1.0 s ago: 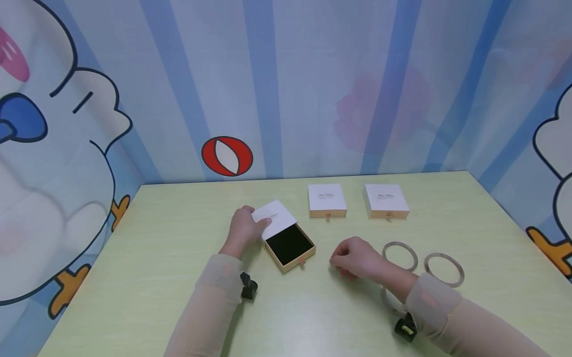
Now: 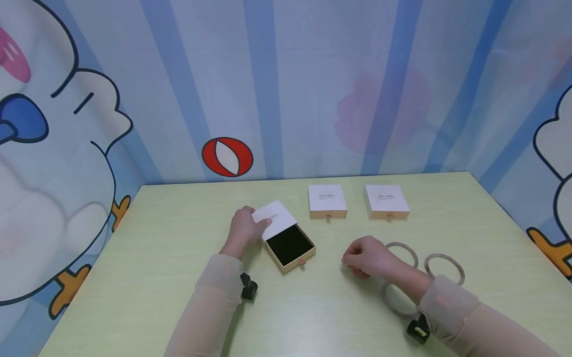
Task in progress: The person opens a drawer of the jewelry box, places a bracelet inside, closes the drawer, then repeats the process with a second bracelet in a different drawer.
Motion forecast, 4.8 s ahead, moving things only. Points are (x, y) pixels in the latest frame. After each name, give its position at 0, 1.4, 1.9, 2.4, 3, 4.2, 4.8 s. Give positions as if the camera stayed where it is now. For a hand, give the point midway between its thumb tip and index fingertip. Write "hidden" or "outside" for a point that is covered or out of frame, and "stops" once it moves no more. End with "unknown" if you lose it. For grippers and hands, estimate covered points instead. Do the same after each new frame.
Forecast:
pale bangle bracelet: (402, 297) (402, 297) (402, 297) (402, 297) (402, 297) (400, 300) (389, 296)
right hand: (338, 254) (355, 252) (361, 251) (367, 254) (374, 267) (378, 279) (375, 274)

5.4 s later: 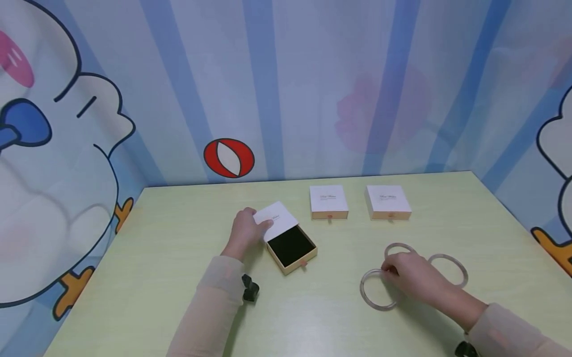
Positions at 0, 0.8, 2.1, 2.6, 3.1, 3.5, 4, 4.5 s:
pale bangle bracelet: (380, 290) (373, 284) (363, 277) (361, 274) (357, 272) (354, 271) (350, 269) (345, 268)
right hand: (373, 267) (370, 263) (363, 256) (360, 255) (357, 254) (354, 253) (350, 250) (347, 249)

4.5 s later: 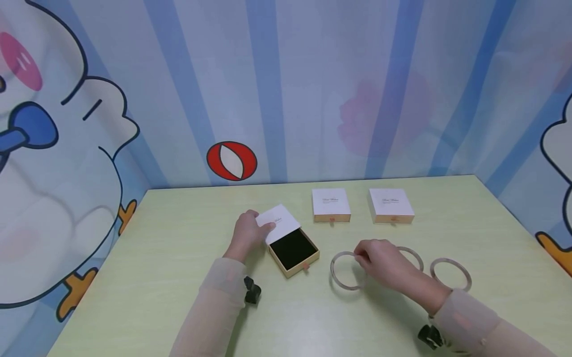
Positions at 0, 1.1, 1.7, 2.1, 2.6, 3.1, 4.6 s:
pale bangle bracelet: (348, 271) (341, 269) (335, 265) (332, 263) (327, 260) (323, 258) (305, 247)
right hand: (349, 252) (343, 250) (338, 247) (334, 245) (331, 244) (327, 242) (314, 233)

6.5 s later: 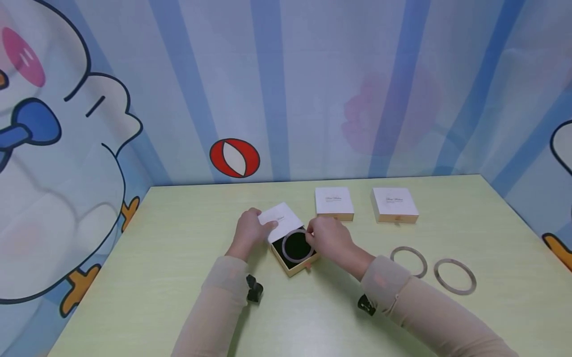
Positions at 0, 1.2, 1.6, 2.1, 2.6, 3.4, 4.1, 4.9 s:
right hand: (305, 232) (304, 236) (304, 238) (304, 240) (304, 240) (312, 244) stops

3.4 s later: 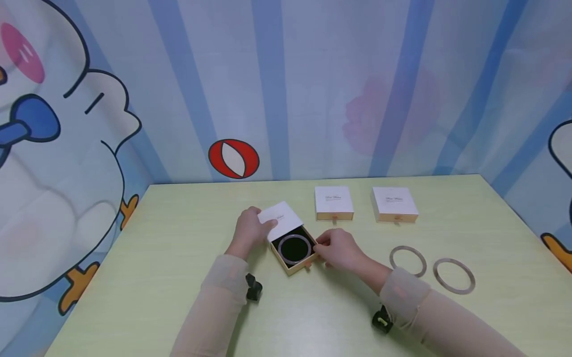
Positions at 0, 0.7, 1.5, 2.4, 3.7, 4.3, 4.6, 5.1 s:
right hand: (312, 243) (312, 247) (310, 246) (309, 244) (307, 236) (305, 234) (303, 233) (302, 230)

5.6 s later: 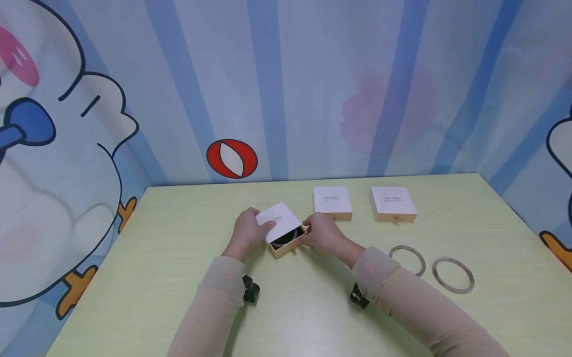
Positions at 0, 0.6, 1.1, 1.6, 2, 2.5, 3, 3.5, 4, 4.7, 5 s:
white jewelry box with drawer: (282, 228) (281, 227) (280, 226) (280, 226) (280, 225) (279, 224) (278, 224) (276, 223) (277, 219) (275, 210) (275, 207)
right hand: (299, 229) (298, 229) (298, 229) (297, 229) (296, 228) (297, 226) (296, 221) (297, 220) (296, 219) (291, 215) (290, 213)

